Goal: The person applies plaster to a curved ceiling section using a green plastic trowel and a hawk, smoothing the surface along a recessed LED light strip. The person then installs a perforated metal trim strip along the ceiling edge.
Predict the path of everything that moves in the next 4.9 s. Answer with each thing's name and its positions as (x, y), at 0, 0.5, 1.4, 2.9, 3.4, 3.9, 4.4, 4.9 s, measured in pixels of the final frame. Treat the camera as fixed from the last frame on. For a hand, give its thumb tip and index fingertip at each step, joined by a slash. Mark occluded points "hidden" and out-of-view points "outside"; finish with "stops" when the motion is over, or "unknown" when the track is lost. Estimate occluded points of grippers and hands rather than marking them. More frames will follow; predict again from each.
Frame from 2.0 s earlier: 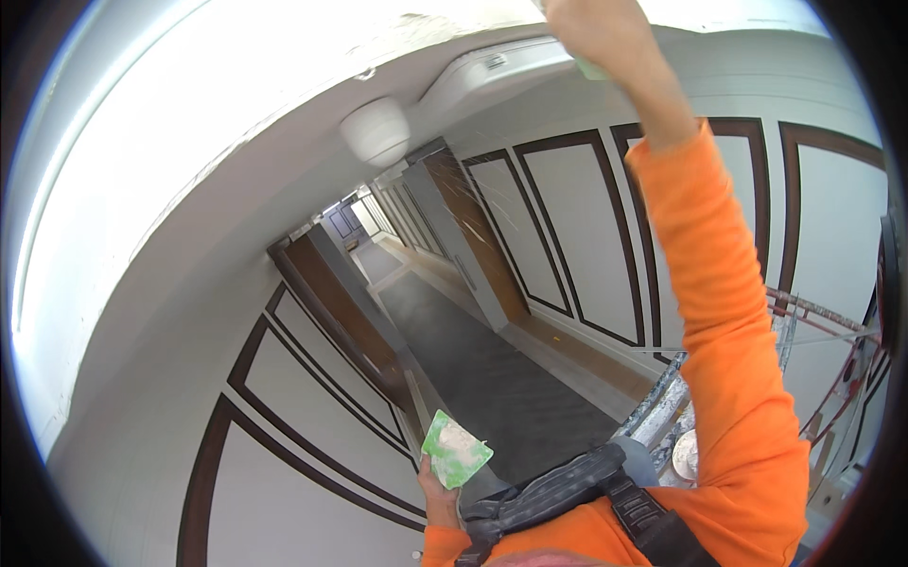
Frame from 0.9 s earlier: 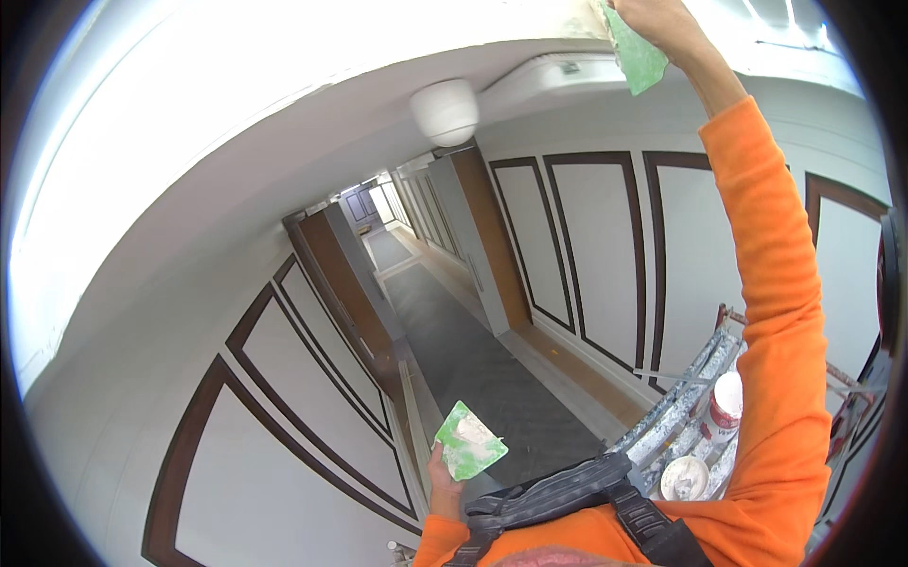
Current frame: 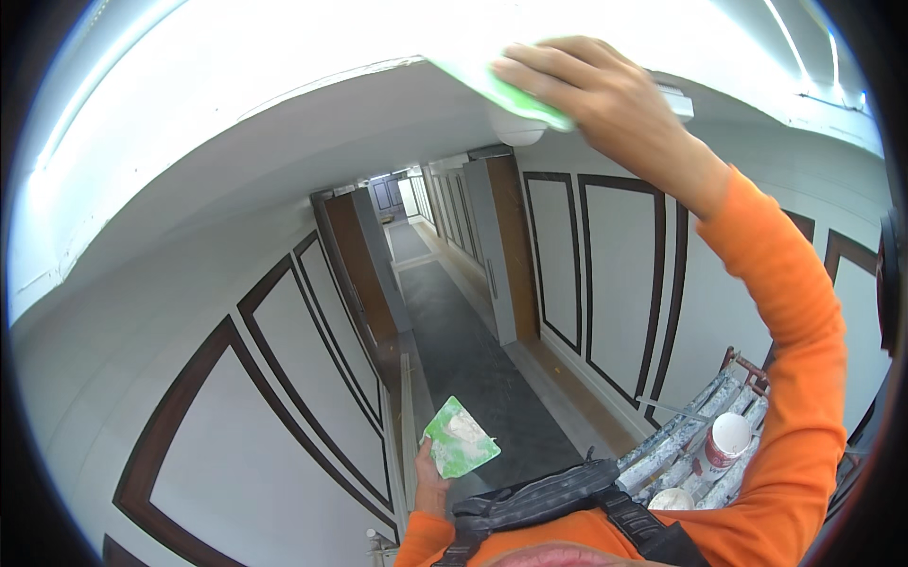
green plastic plaster scraper: (499, 81) (354, 35) (695, 121) (434, 425) (476, 276) (416, 203) (565, 164) (601, 146)
green plastic plaster scraper: (460, 438) (465, 431) (457, 438) (410, 414) (381, 435) (354, 474) (361, 454) (375, 455)
left hand: (428, 434)/(446, 425) (432, 427)/(450, 419) (427, 430)/(445, 421) (389, 427)/(400, 413) (337, 438)/(353, 417) (319, 461)/(333, 441) (321, 458)/(338, 440) (335, 454)/(353, 438)
right hand: (536, 75)/(501, 58) outside/(378, 20) (697, 95)/(695, 78) (458, 428)/(436, 419) (511, 289)/(499, 265) (415, 223)/(475, 174) (533, 175)/(578, 151) (577, 154)/(618, 138)

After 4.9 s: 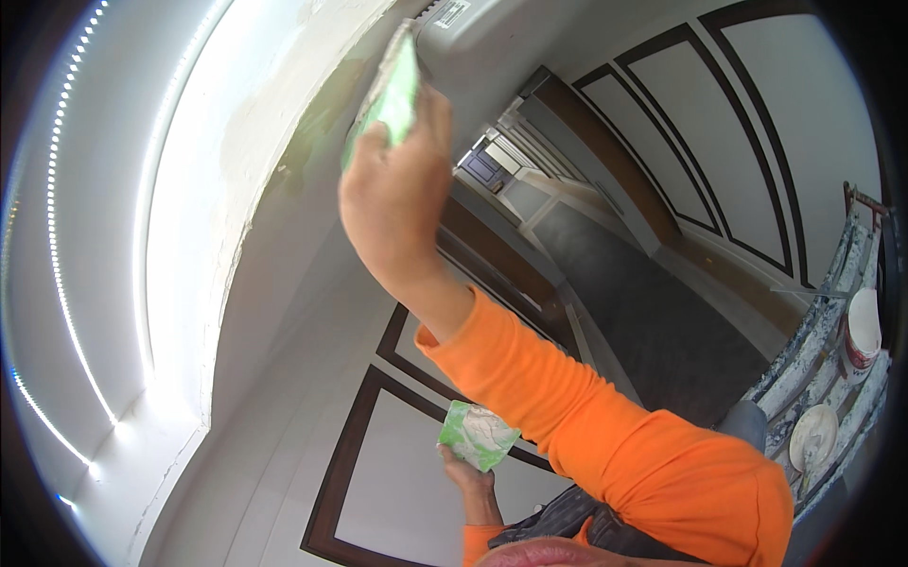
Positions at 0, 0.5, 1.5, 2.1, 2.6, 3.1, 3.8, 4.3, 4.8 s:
green plastic plaster scraper: (389, 96) (410, 101) (326, 161) (265, 215) (281, 226) (228, 317) (278, 255) (274, 269) (442, 382)
green plastic plaster scraper: (478, 434) (489, 423) (500, 425) (481, 451) (482, 450) (473, 473) (471, 464) (470, 457) (447, 445)
left hand: (439, 443)/(457, 423) (447, 431)/(467, 412) (457, 438)/(475, 418) (443, 466)/(459, 447) (444, 465)/(458, 445) (440, 478)/(452, 459) (437, 482)/(449, 463) (437, 476)/(448, 458) (419, 467)/(428, 448)
right hand: (368, 131)/(406, 67) (402, 124)/(415, 87) (324, 173)/(332, 143) (269, 269)/(269, 220) (277, 250)/(278, 206) (245, 341)/(234, 295) (272, 297)/(273, 252) (275, 297)/(271, 258) (442, 379)/(441, 377)

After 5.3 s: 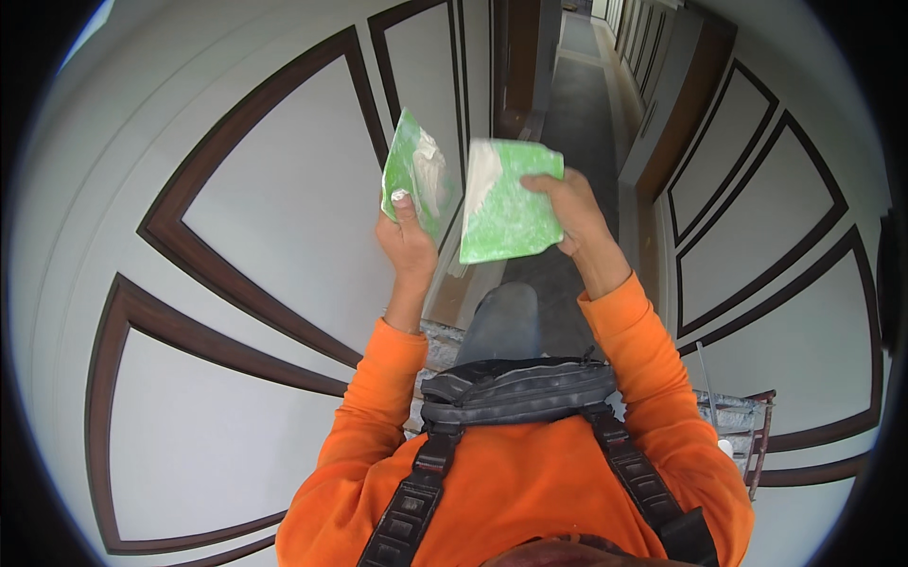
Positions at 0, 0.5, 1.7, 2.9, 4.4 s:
green plastic plaster scraper: (416, 174) (443, 183) (557, 287) (561, 289) (549, 292)
left hand: (397, 193)/(403, 174) (432, 222)/(437, 176) (548, 273)/(556, 274) (549, 280)/(559, 281) (533, 280)/(543, 281)

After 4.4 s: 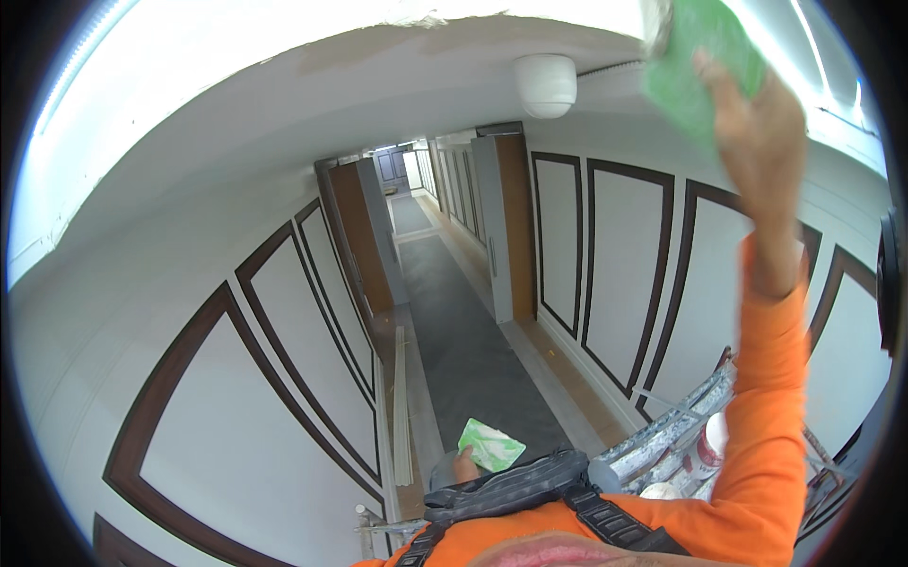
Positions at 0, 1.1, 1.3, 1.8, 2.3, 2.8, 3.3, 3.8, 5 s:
green plastic plaster scraper: (698, 64) (384, 122) (674, 103) (483, 36) (643, 123) (292, 112) (420, 72) (751, 63) (78, 147)
green plastic plaster scraper: (490, 445) (482, 454) (501, 449) (509, 444) (505, 442) (457, 456) (467, 441) (479, 444) (497, 434)
left hand: (470, 444)/(480, 440) (456, 456)/(466, 451) (472, 449)/(482, 444) (488, 442)/(497, 438) (481, 447)/(489, 441) (432, 464)/(440, 454) (439, 451)/(445, 441) (454, 445)/(462, 439) (473, 439)/(481, 433)
right hand: (700, 58)/(698, 47) (413, 158)/(430, 88) (679, 89)/(684, 64) outside (667, 144)/(671, 122) (305, 164)/(316, 84) (395, 113)/(437, 37) (743, 4)/(747, 12) (87, 109)/(101, 101)

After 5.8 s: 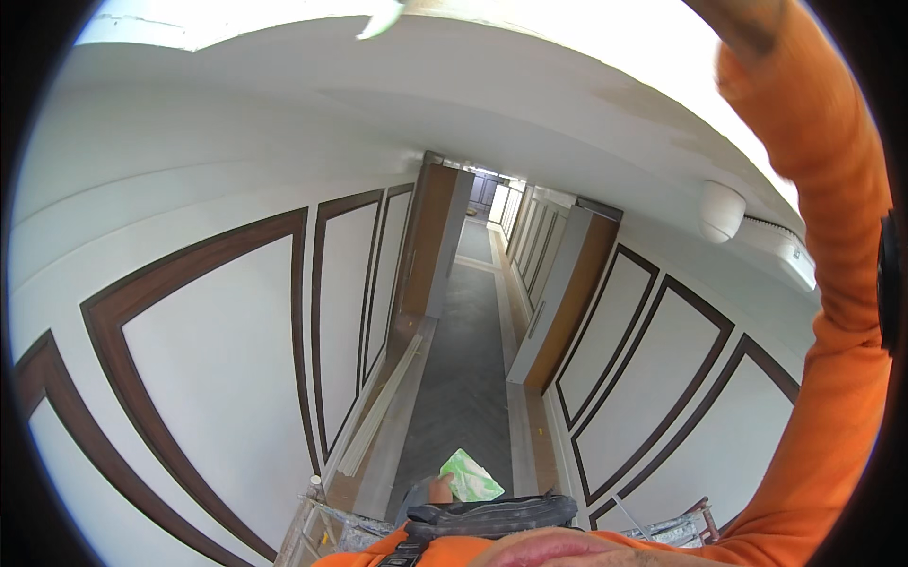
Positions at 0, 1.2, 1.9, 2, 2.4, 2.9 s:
green plastic plaster scraper: (380, 18) (678, 263) (403, 350) (415, 349) (439, 358) (420, 353)
green plastic plaster scraper: (470, 478) (397, 371) (360, 339) (365, 337) (303, 325) (361, 346)
left hand: (449, 471)/(457, 472) (375, 386)/(379, 373) (348, 374)/(349, 341) (348, 376)/(357, 346) (306, 366)/(289, 339) (350, 391)/(358, 373)
right hand: outside (698, 293)/(695, 255) (440, 328)/(415, 322) (449, 327)/(421, 319) (481, 345)/(455, 334) (450, 331)/(427, 324)

